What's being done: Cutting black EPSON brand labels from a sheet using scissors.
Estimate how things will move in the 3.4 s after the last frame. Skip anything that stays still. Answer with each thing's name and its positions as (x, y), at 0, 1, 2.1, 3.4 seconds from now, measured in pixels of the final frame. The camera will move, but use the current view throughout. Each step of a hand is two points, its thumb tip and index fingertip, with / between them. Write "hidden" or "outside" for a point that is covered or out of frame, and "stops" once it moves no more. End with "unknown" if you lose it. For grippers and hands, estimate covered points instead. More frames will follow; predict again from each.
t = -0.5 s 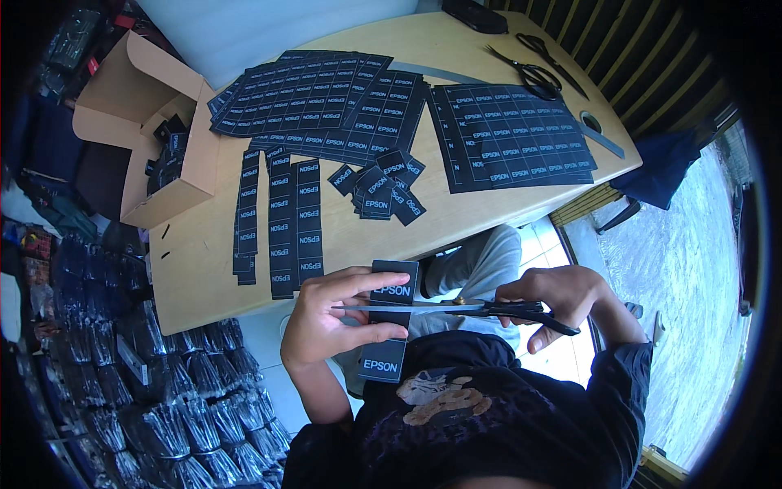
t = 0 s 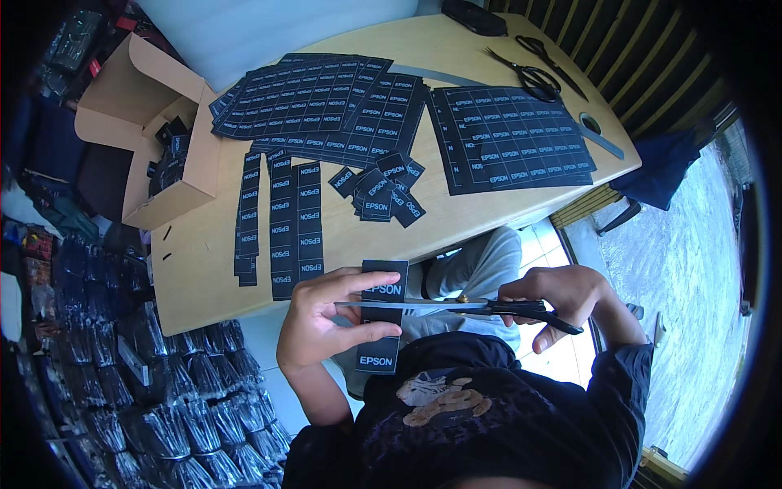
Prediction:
left hand: (393, 330)/(392, 275) (401, 334)/(404, 277) (402, 341)/(404, 282) (403, 343)/(406, 285)

